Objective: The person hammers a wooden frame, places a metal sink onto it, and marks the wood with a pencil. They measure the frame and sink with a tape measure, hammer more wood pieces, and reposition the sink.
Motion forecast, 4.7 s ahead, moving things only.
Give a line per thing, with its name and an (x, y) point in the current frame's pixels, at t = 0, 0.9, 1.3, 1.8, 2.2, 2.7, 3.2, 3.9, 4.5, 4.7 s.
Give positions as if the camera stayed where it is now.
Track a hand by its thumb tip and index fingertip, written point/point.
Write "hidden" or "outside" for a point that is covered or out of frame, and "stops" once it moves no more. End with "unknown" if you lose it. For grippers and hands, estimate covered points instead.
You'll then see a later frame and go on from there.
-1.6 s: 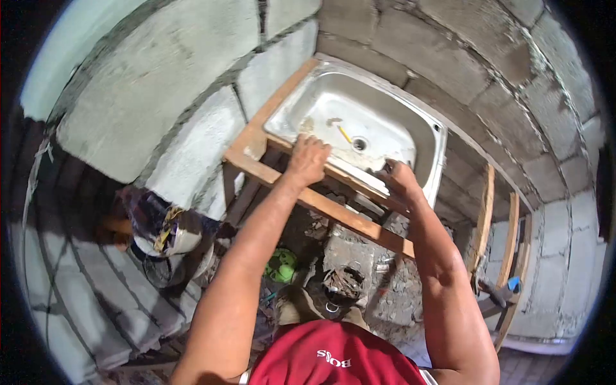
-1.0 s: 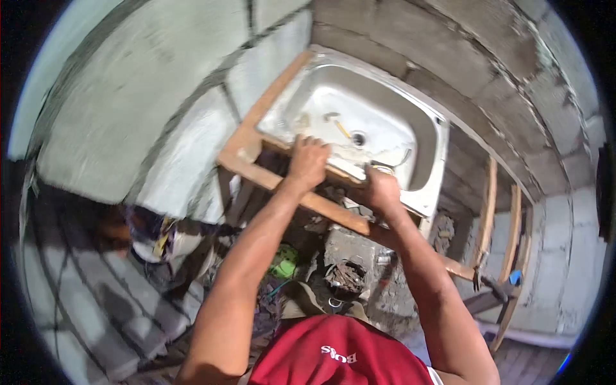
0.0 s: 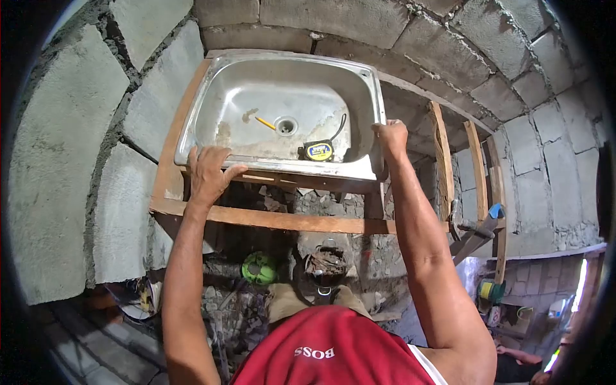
stainless steel sink: (282, 116) (286, 117) (285, 114) (283, 109) (285, 99) (285, 98) (285, 100) (285, 100) (287, 99) (290, 84)
left hand: (245, 169)/(228, 154) (230, 162)/(211, 147) (193, 206)/(193, 212) (199, 137)/(179, 135) (198, 121)/(178, 122) (224, 234)/(252, 233) (254, 187)/(279, 166) (319, 261)/(325, 260) (201, 119)/(180, 115) (190, 102)/(172, 105)
right hand: (373, 126)/(380, 128) (387, 178)/(384, 182) (376, 137)/(386, 134) (371, 129)/(381, 126) (373, 120)/(386, 116) (374, 118)/(385, 117) (426, 136)/(438, 129) (475, 188)/(473, 184) (378, 124)/(380, 131) (391, 119)/(391, 125)

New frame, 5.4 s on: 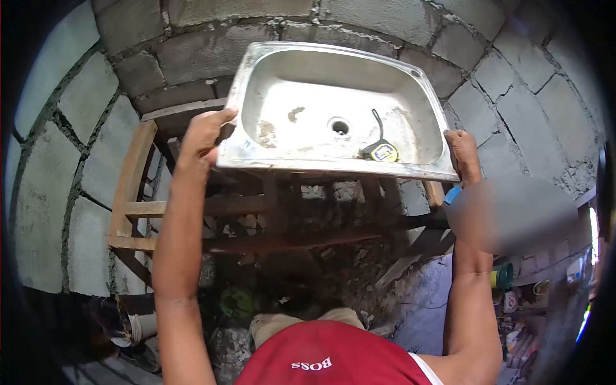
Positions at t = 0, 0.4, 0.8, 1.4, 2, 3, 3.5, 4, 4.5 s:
stainless steel sink: (339, 112) (364, 107) (349, 120) (344, 131) (341, 122) stops
claw hammer with black handle: (424, 221) (424, 221) (424, 221) (424, 221) (406, 220) (248, 148) (262, 152) (177, 141) (142, 180)
short wooden crosspiece: (205, 206) (205, 206) (205, 206) (205, 206) (193, 203) (202, 205) (200, 205) (197, 205) (195, 207)
left hand: (234, 110)/(239, 115) (302, 74)/(296, 78) (292, 101)/(291, 101) (275, 139)/(269, 141) (208, 225)/(194, 196) (189, 223)/(184, 205) (187, 217)/(185, 205) (187, 213)/(186, 209) (191, 216)/(190, 205)
right hand: (445, 132)/(444, 136) (449, 137)/(447, 142) (431, 146)/(430, 151) (441, 152)/(449, 144) (408, 229)/(412, 218) (242, 155)/(247, 155) (247, 170)/(249, 166) (177, 156)/(178, 151) (146, 188)/(146, 180)

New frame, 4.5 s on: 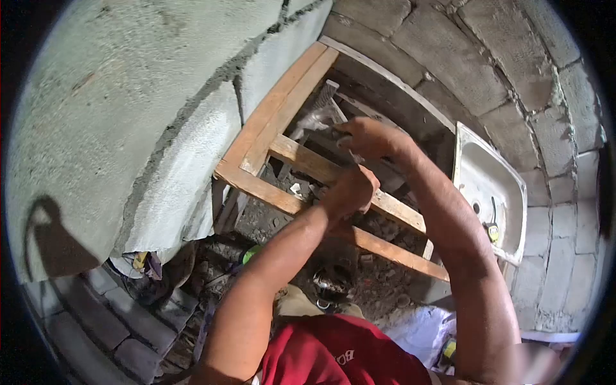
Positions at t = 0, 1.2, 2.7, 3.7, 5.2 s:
stainless steel sink: (489, 193) (489, 193) (489, 193) (489, 193) (485, 180)
claw hammer with black handle: (339, 128) (459, 165) (449, 272) (452, 272) (456, 275)
short wooden crosspiece: (348, 183) (354, 187) (363, 194) (358, 196) (358, 196)
left hand: (364, 202)/(367, 190) (360, 197)/(363, 192) (382, 217)/(386, 203) (454, 212)/(437, 199) (473, 168)/(453, 143)
right hand: (343, 143)/(336, 128) (444, 173)/(446, 168) (437, 290)/(449, 277) (450, 280)/(453, 267) (529, 251)/(526, 245)

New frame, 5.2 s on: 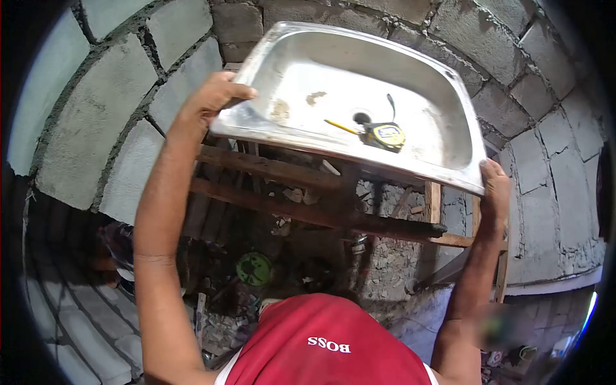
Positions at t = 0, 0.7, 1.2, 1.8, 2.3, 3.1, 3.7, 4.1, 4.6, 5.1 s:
stainless steel sink: (358, 104) (273, 108) (269, 113) (277, 123) (274, 122) (276, 121) (281, 121) (283, 122) (283, 124) (277, 123)
left hand: (256, 92)/(252, 87) (191, 104)/(190, 101) (197, 106)/(190, 102) (206, 125)/(196, 110) (205, 126)/(195, 112) (200, 122)/(200, 115) (206, 125)/(205, 111) (207, 126)/(203, 107) stops
right hand: (483, 161)/(480, 158) (374, 155)/(376, 154) (356, 147)/(360, 147) (347, 154)/(361, 146) (341, 150)/(360, 138) (347, 140)/(359, 132) (349, 137)/(357, 131) (347, 133)/(366, 132) (344, 132)/(362, 133) (343, 131)/(356, 130)

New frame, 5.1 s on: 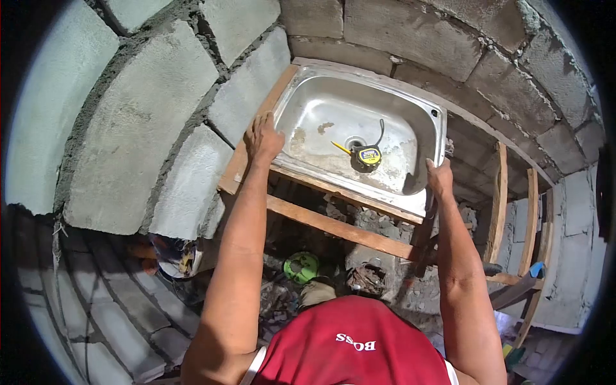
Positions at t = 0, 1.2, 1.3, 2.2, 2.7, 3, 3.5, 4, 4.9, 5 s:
yellow and black tape measure: (367, 157) (384, 136) (373, 190) (317, 302) (316, 299) (309, 295) (271, 305) (257, 304) (226, 276) (219, 270)
left hand: (278, 132)/(267, 113) (390, 153)/(390, 125) (368, 204)/(385, 174) (304, 310)/(299, 284) (316, 313)/(305, 295) (315, 305)/(303, 277) (281, 313)/(271, 284) (262, 307)/(263, 288) (234, 278)/(228, 262) (230, 272)/(224, 258)
right hand: (427, 158)/(439, 157) (498, 261)/(494, 245) (454, 248)/(446, 237) (333, 312)/(321, 301) (330, 301)/(316, 279) (317, 300)/(312, 275) (328, 207)/(327, 208) (336, 192)/(337, 167) (335, 190)/(336, 178) (332, 191)/(335, 178)

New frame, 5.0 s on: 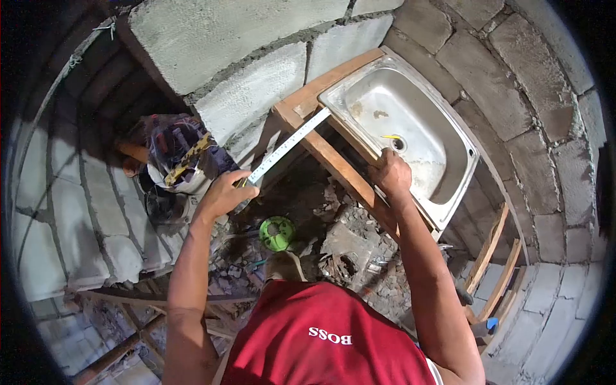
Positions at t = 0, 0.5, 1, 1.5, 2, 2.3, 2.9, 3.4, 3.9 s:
yellow and black tape measure: (241, 186) (240, 174) (242, 174) (242, 174) (240, 171) (240, 172) (241, 173) (320, 263) (347, 291)
left hand: (257, 191)/(249, 178) (254, 180)/(244, 162) (257, 181)/(246, 163) (258, 181)/(248, 168) (255, 180)/(244, 162) (254, 181)/(243, 163) (254, 181)/(245, 164) (329, 270)/(329, 259) (360, 288)/(358, 279)
right hand: (378, 165)/(385, 156) (375, 166)/(385, 157) (377, 165)/(386, 157) (375, 167)/(385, 158) (375, 166)/(385, 158) (377, 166)/(387, 157) (375, 166)/(385, 158) (483, 191)/(481, 185) (489, 256)/(487, 249)

